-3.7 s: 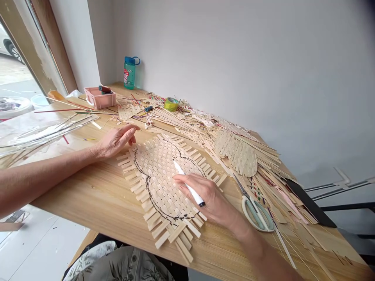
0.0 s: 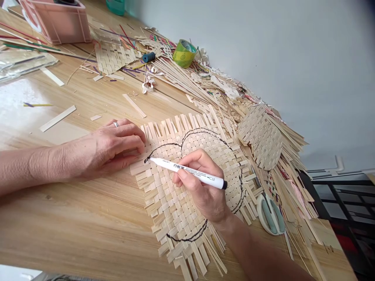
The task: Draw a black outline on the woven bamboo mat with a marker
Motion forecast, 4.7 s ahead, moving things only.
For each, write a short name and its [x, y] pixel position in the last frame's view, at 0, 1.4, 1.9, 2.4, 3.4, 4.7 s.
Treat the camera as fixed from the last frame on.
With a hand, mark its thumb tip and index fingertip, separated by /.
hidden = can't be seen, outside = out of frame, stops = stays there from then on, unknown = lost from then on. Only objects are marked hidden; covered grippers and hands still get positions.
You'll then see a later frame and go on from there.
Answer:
white marker with black end: [187, 172] [190, 167] [192, 164] [196, 162] [203, 162] [211, 162]
right hand: [175, 171]/[179, 170] [180, 164]/[184, 165] [182, 161]/[184, 162] [187, 159]/[190, 160] [194, 158]/[197, 162] [203, 157]/[206, 161]

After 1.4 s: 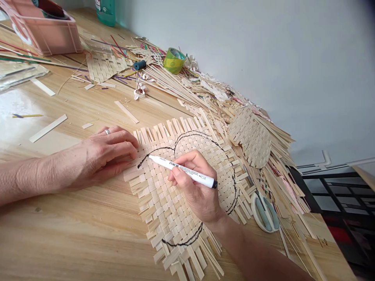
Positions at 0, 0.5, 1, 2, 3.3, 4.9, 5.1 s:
white marker with black end: [182, 170] [184, 168] [188, 166] [194, 165] [202, 164] [209, 164] [209, 162]
right hand: [172, 168]/[176, 169] [174, 165]/[177, 166] [179, 163]/[181, 164] [186, 161]/[188, 165] [194, 160]/[198, 164] [200, 161]/[207, 164] [200, 159]/[207, 163]

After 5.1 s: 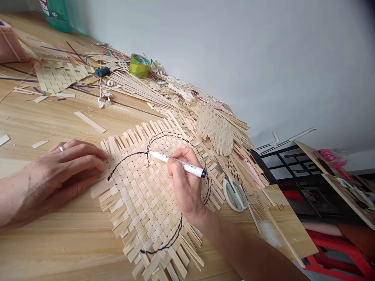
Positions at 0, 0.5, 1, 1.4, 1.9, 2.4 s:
white marker with black end: [176, 162] [181, 158] [199, 147] [227, 146] [318, 168] outside
left hand: [90, 174]/[106, 174] [94, 175]/[105, 173] [86, 173]/[105, 167] [86, 185]/[105, 180] [95, 207]/[116, 196] [99, 218]/[123, 209]
right hand: [168, 160]/[175, 164] [176, 153]/[181, 160] [192, 138]/[200, 152] [216, 133]/[224, 149] [306, 142]/[314, 169] [250, 280]/[248, 274]

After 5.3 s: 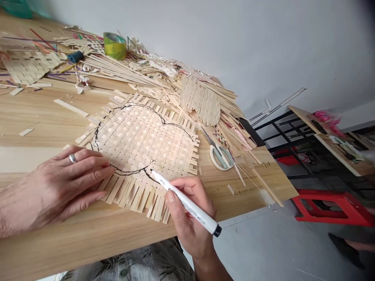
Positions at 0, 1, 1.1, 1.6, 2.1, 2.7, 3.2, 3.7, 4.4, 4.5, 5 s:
white marker with black end: [184, 200] [174, 198] [174, 198] [173, 199] [173, 198] [174, 198] [176, 199] [177, 201] [180, 203] [184, 204] [186, 206]
right hand: [166, 193]/[167, 190] [159, 189]/[160, 185] [159, 189]/[160, 185] [159, 191]/[159, 186] [159, 191]/[159, 186] [159, 191]/[160, 187] [161, 191]/[162, 187] [161, 193]/[161, 190] [164, 195]/[165, 193] [166, 195]/[166, 194] [167, 196]/[168, 195]

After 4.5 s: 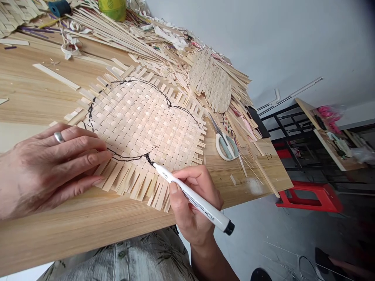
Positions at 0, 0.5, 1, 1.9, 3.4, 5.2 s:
white marker with black end: [192, 195] [194, 197] [197, 199] [205, 204] [215, 206] hidden
right hand: [171, 184]/[172, 183] [172, 186]/[174, 185] [175, 188]/[176, 187] [182, 190]/[183, 193] [192, 190]/[193, 194] unknown

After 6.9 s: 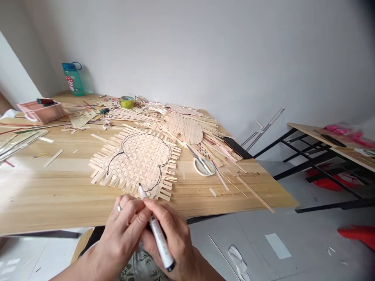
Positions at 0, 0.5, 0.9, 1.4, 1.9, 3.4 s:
white marker with black end: [155, 226] [147, 164] [133, 154] [138, 155] [138, 156] [133, 165]
left hand: [143, 216]/[155, 210] [100, 181]/[107, 176] [101, 183]/[110, 178] stops
right hand: [143, 227]/[145, 201] [144, 163]/[147, 164] [129, 153]/[132, 154] [132, 156]/[135, 156] [133, 156]/[135, 157] [127, 167]/[130, 167]

